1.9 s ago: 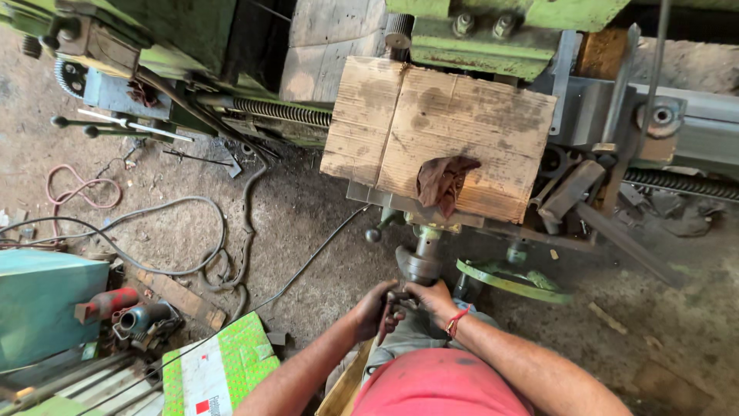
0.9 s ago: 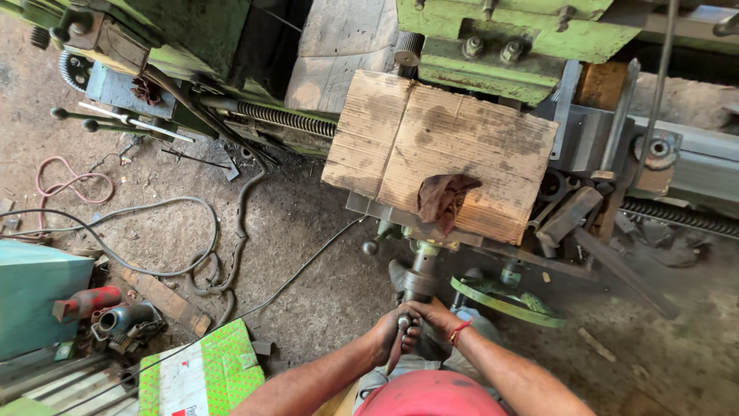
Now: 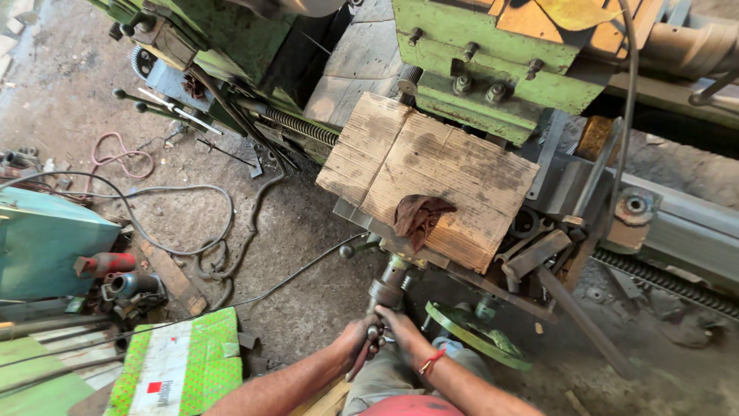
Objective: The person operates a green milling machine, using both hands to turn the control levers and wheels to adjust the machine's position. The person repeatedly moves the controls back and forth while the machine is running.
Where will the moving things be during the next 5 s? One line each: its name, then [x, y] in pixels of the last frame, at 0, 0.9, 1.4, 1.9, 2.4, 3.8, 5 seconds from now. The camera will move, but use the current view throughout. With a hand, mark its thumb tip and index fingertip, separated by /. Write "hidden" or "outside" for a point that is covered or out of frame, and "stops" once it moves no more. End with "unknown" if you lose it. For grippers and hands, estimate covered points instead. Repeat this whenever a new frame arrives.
metal ball crank handle: [374, 328] [369, 308] stops
left hand: [378, 319]/[378, 332] [385, 310]/[392, 326] [388, 312]/[388, 320] [401, 317]/[389, 320] [409, 320]/[391, 310] [384, 306]/[385, 306] [372, 308]/[382, 302]
right hand: [380, 307]/[374, 319] [379, 305]/[377, 319] [376, 309]/[376, 319] [374, 310]/[376, 317] [372, 313]/[376, 319] [341, 305]/[358, 312] [367, 319]/[369, 316]

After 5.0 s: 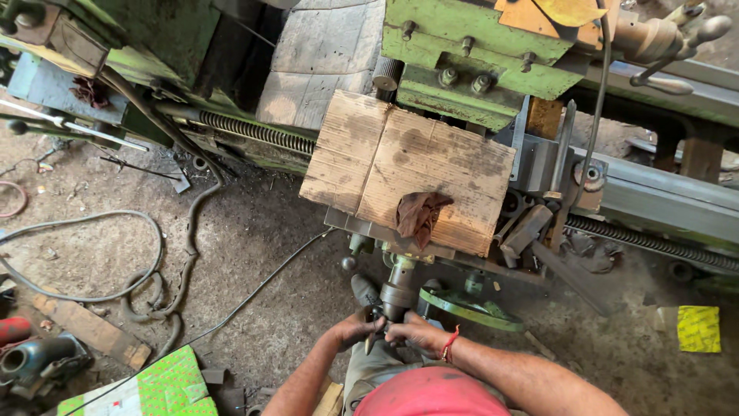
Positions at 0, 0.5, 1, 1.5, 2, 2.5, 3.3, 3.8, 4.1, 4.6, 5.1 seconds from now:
metal ball crank handle: [382, 325] [384, 325] [388, 327] [383, 319] [374, 318] [384, 324] [383, 324] [354, 314] [353, 317] [369, 326] [365, 334]
left hand: [385, 321]/[387, 310] [387, 323]/[378, 312] [387, 322]/[372, 310] [381, 321]/[361, 307] [372, 318]/[351, 308] [380, 323]/[355, 320] [379, 321]/[351, 323] [367, 315]/[361, 321] [361, 319]/[356, 322] [374, 328]/[365, 340] [373, 328]/[381, 342]
right hand: [387, 335]/[385, 331] [396, 338]/[387, 324] [397, 336]/[388, 322] [395, 337]/[390, 310] [389, 339]/[381, 318] [402, 344]/[383, 313] [401, 341]/[382, 318] [365, 310]/[370, 313] [364, 311]/[371, 314] [369, 318]/[374, 323] [374, 321]/[375, 329]

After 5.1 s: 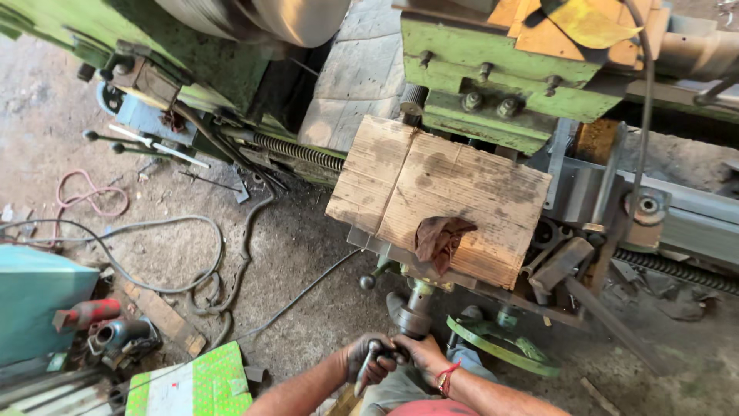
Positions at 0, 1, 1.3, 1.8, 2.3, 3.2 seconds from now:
metal ball crank handle: [385, 349] [393, 355] [400, 356] [400, 349] [400, 347] [393, 323]
left hand: [392, 343]/[398, 359] [400, 351]/[403, 358] [404, 350]/[402, 359] [413, 349]/[415, 359] [414, 346]/[418, 354] [418, 324]/[417, 332]
right hand: [396, 337]/[397, 345] [391, 340]/[392, 345] [392, 342]/[394, 346] [395, 347]/[393, 340] [397, 346]/[385, 330] [445, 337]/[440, 336]

